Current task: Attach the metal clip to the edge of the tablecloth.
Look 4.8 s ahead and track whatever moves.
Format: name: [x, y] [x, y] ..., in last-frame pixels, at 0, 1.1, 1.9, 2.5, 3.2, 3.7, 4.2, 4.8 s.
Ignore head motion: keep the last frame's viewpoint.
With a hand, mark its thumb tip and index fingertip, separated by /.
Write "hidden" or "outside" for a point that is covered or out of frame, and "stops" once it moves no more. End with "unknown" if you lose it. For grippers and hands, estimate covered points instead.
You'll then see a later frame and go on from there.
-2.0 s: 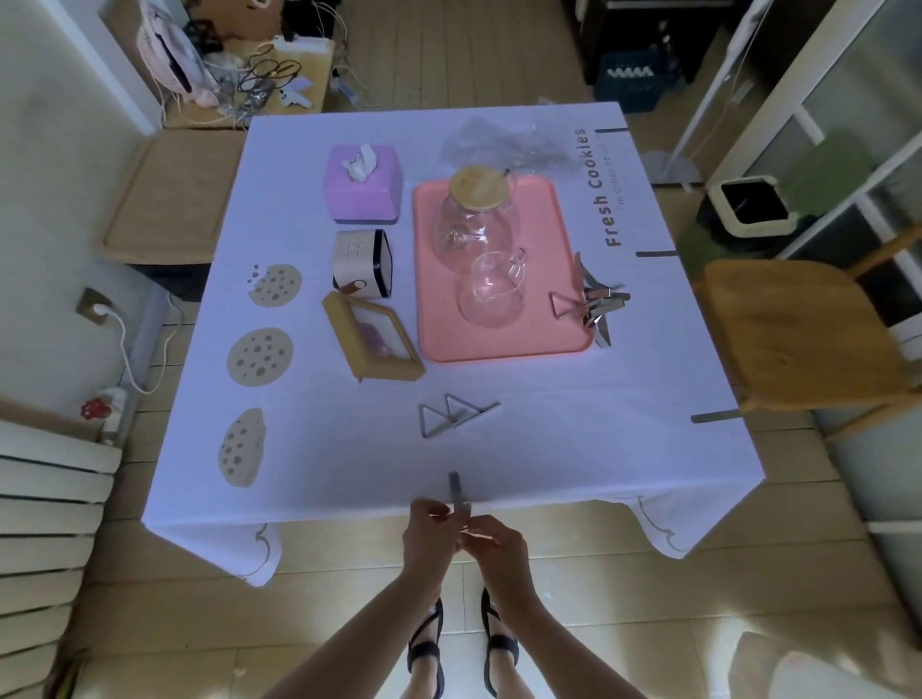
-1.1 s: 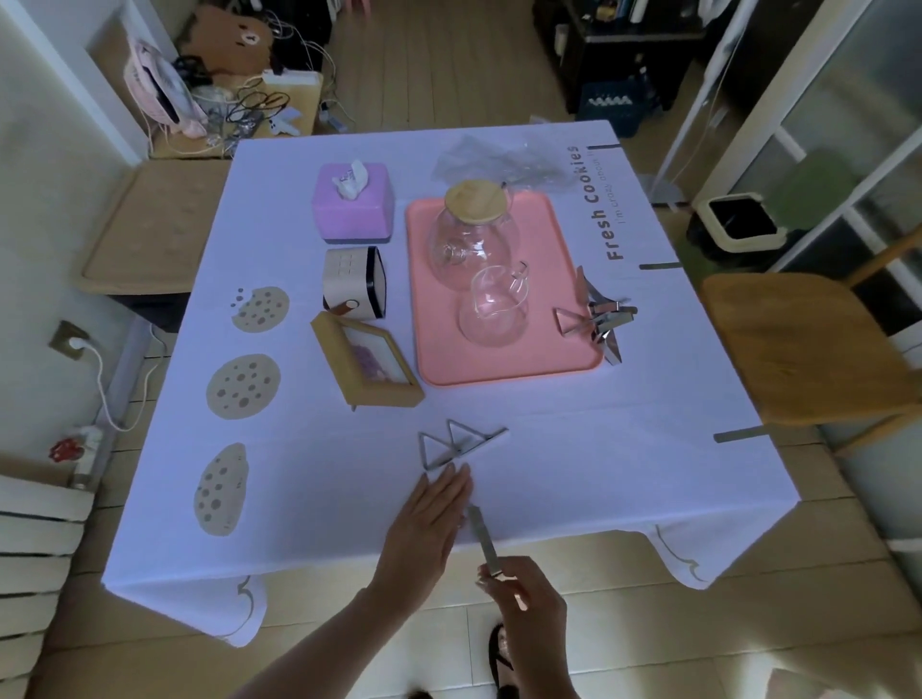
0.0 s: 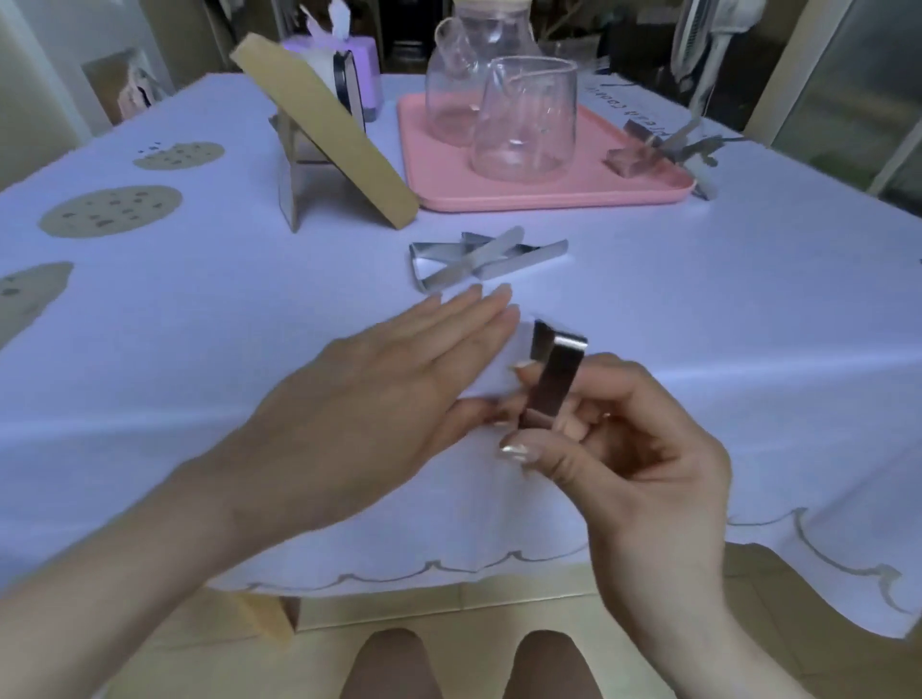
metal tablecloth clip: [552, 372] [519, 412] [508, 441] [515, 420] [514, 424] [520, 415] [500, 383] [498, 390]
metal tablecloth clip: [458, 262] [458, 262] [458, 262] [458, 262] [458, 262] [458, 262] [458, 262] [426, 261]
left hand: [510, 370]/[496, 316] [488, 438]/[505, 335] [488, 419]/[499, 361] [470, 415]/[509, 340] [553, 549]/[527, 336] [542, 483]/[476, 350] [514, 416]/[468, 354] [477, 396]/[466, 355]
right hand: [490, 458]/[523, 427] [516, 434]/[498, 470] [504, 487]/[481, 541] [506, 457]/[489, 484] [492, 473]/[533, 356] [498, 489]/[503, 373] [483, 414]/[489, 344] [441, 267]/[403, 247]

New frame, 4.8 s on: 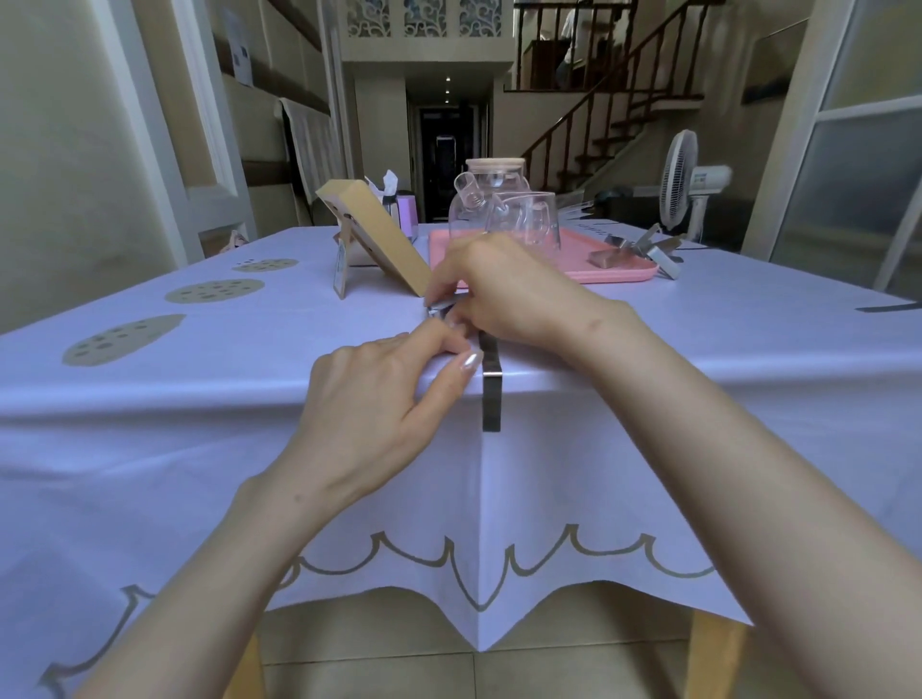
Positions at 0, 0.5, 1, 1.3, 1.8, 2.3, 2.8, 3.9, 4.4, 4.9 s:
metal tablecloth clip: [441, 308] [546, 248] [832, 260] outside outside outside outside outside outside outside
left hand: [466, 352]/[465, 353] [619, 350]/[588, 344] [814, 360]/[764, 326] [855, 352]/[827, 312] [898, 365]/[860, 308] [893, 360]/[911, 319] [897, 361]/outside [894, 361]/outside [890, 362]/outside [891, 361]/[914, 316]
right hand: [451, 308]/[424, 296] [551, 268]/[553, 229] [852, 280]/[853, 237] outside outside outside outside outside outside outside

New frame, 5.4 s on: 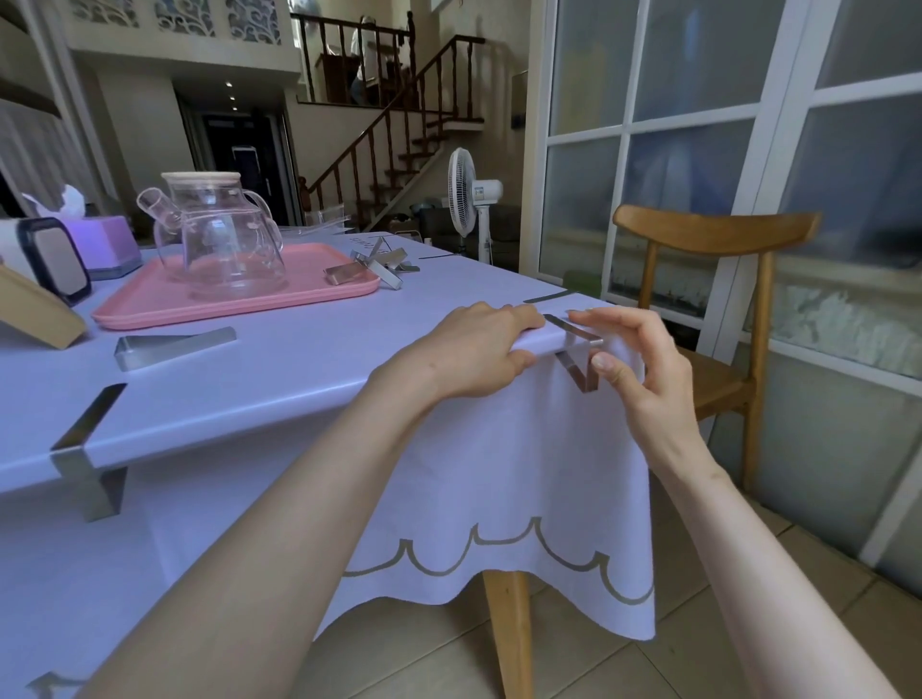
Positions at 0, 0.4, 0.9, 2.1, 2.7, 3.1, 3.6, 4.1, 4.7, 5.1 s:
metal tablecloth clip: [579, 350] [570, 346] [570, 342] [565, 342] [524, 346] [514, 355] hidden hidden hidden hidden
metal tablecloth clip: [170, 347] [170, 347] [170, 347] [170, 347] [175, 346] [98, 343] outside outside outside hidden
left hand: [532, 344]/[545, 313] [533, 342]/[546, 309] [530, 350]/[546, 311] [535, 348]/[548, 312] [139, 355]/[132, 341] [76, 355]/[64, 356] outside outside outside outside
right hand: [591, 340]/[584, 309] [580, 336]/[574, 311] [562, 353]/[568, 314] [558, 343]/[570, 325] [494, 318]/[513, 295] [168, 330]/[140, 282] outside outside outside outside

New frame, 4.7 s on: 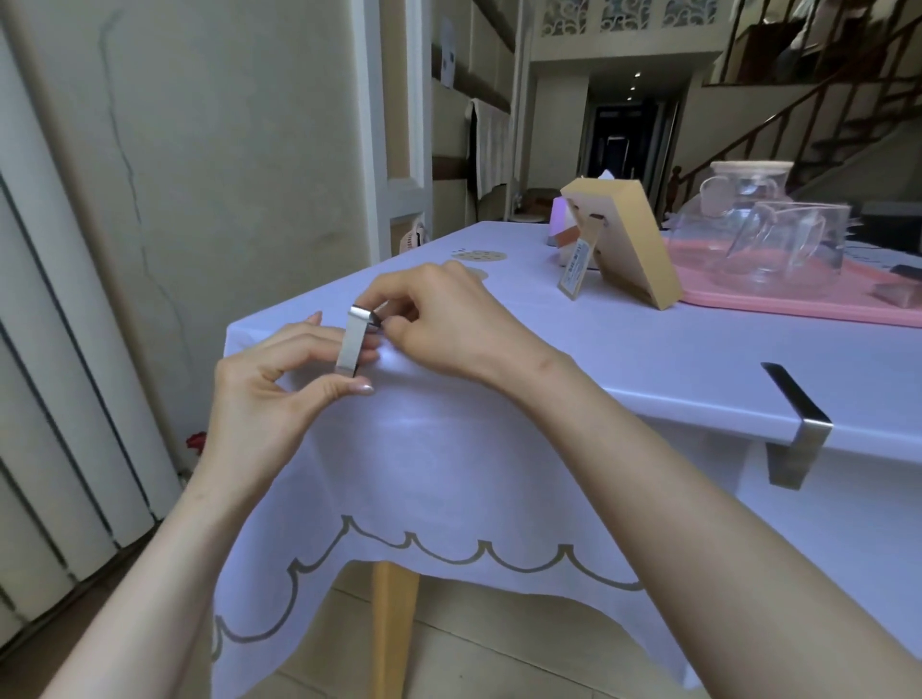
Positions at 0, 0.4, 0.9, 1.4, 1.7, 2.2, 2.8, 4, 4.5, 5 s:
metal tablecloth clip: [356, 336] [339, 337] [297, 334] [296, 354] [303, 374] [306, 371] [320, 371] [311, 371] [314, 367] [326, 357]
left hand: [378, 378]/[379, 356] [360, 369]/[364, 342] [313, 373]/[318, 370] [305, 386]/[309, 396] [320, 394]/[325, 406] [291, 354]/[307, 303] [308, 346]/[337, 320] [297, 350]/[331, 323] [283, 336]/[318, 326] [324, 356]/[331, 326]
right hand: [392, 319]/[353, 313] [370, 321]/[342, 316] [354, 316]/[346, 315] [342, 315]/[337, 312] [330, 348]/[336, 330] [284, 396]/[350, 337] [385, 381]/[378, 354] [267, 385]/[322, 342] [281, 387]/[345, 357] [333, 369]/[347, 357]

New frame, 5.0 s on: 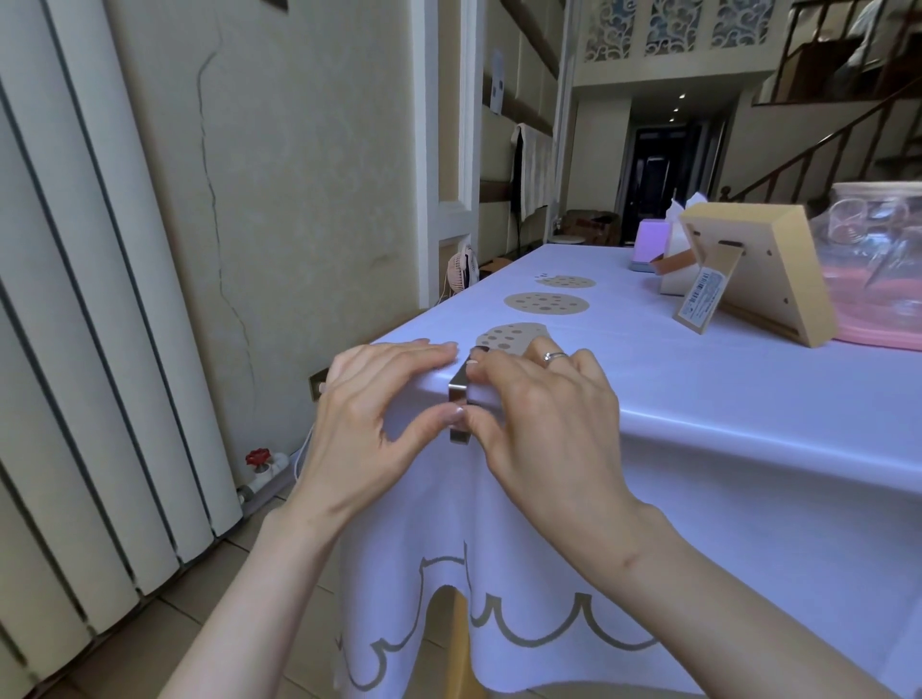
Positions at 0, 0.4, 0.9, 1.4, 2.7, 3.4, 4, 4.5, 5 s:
metal tablecloth clip: [460, 393] [452, 386] [457, 384] [463, 386] [462, 391] [464, 390] [484, 343] stops
left hand: [463, 393]/[458, 359] [450, 370]/[452, 362] [461, 382]/[476, 356] [469, 378]/[479, 359] [447, 435]/[472, 375] [462, 394]/[473, 364] outside outside outside
right hand: [464, 406]/[479, 393] [452, 421]/[480, 378] [493, 393]/[485, 357] [494, 394]/[478, 349] [483, 372]/[488, 387] [617, 382]/[582, 365] outside outside outside

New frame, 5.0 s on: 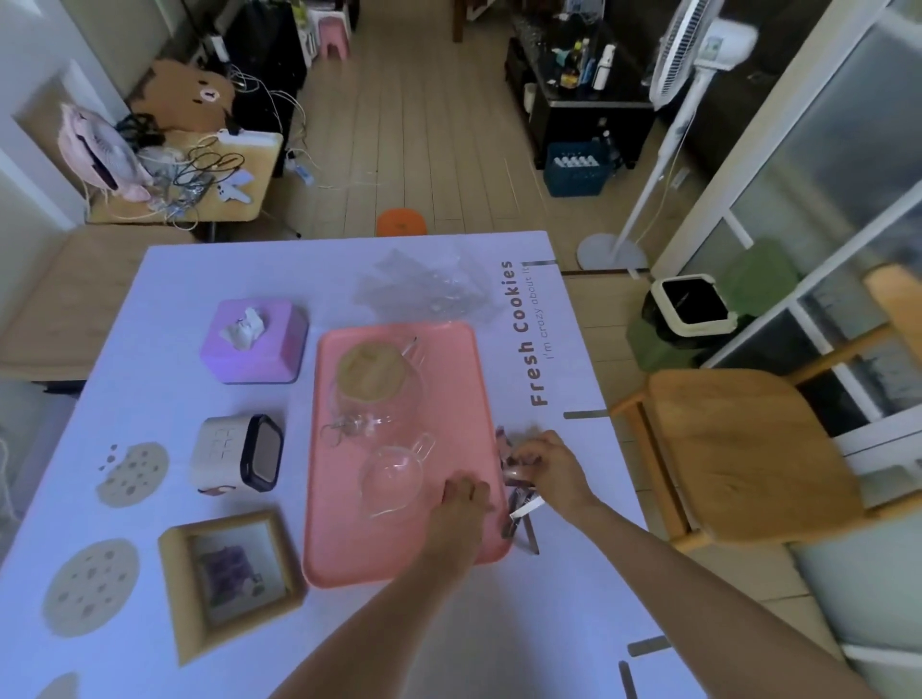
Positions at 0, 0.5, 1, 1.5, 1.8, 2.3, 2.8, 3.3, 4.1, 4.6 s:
metal tablecloth clip: [511, 458] [511, 479] [357, 658] outside [29, 600] [40, 594] [58, 499] outside outside outside
pair of metal tablecloth clips: hidden [471, 522] [333, 662] outside [6, 570] [79, 487] [130, 420] [137, 411] stops
left hand: [504, 577]/[481, 515] [480, 521]/[467, 530] [369, 589]/[381, 616] [134, 679]/[160, 696] [46, 539]/[10, 568] [84, 484]/[64, 489] [132, 409]/[129, 407] [42, 523]/[35, 528] outside outside
right hand: [529, 465]/[529, 464] [521, 478]/[518, 481] [369, 662]/[383, 657] [145, 673]/[136, 678] [57, 579]/[49, 587] [35, 612]/[63, 579] [53, 508]/[49, 504] outside outside outside

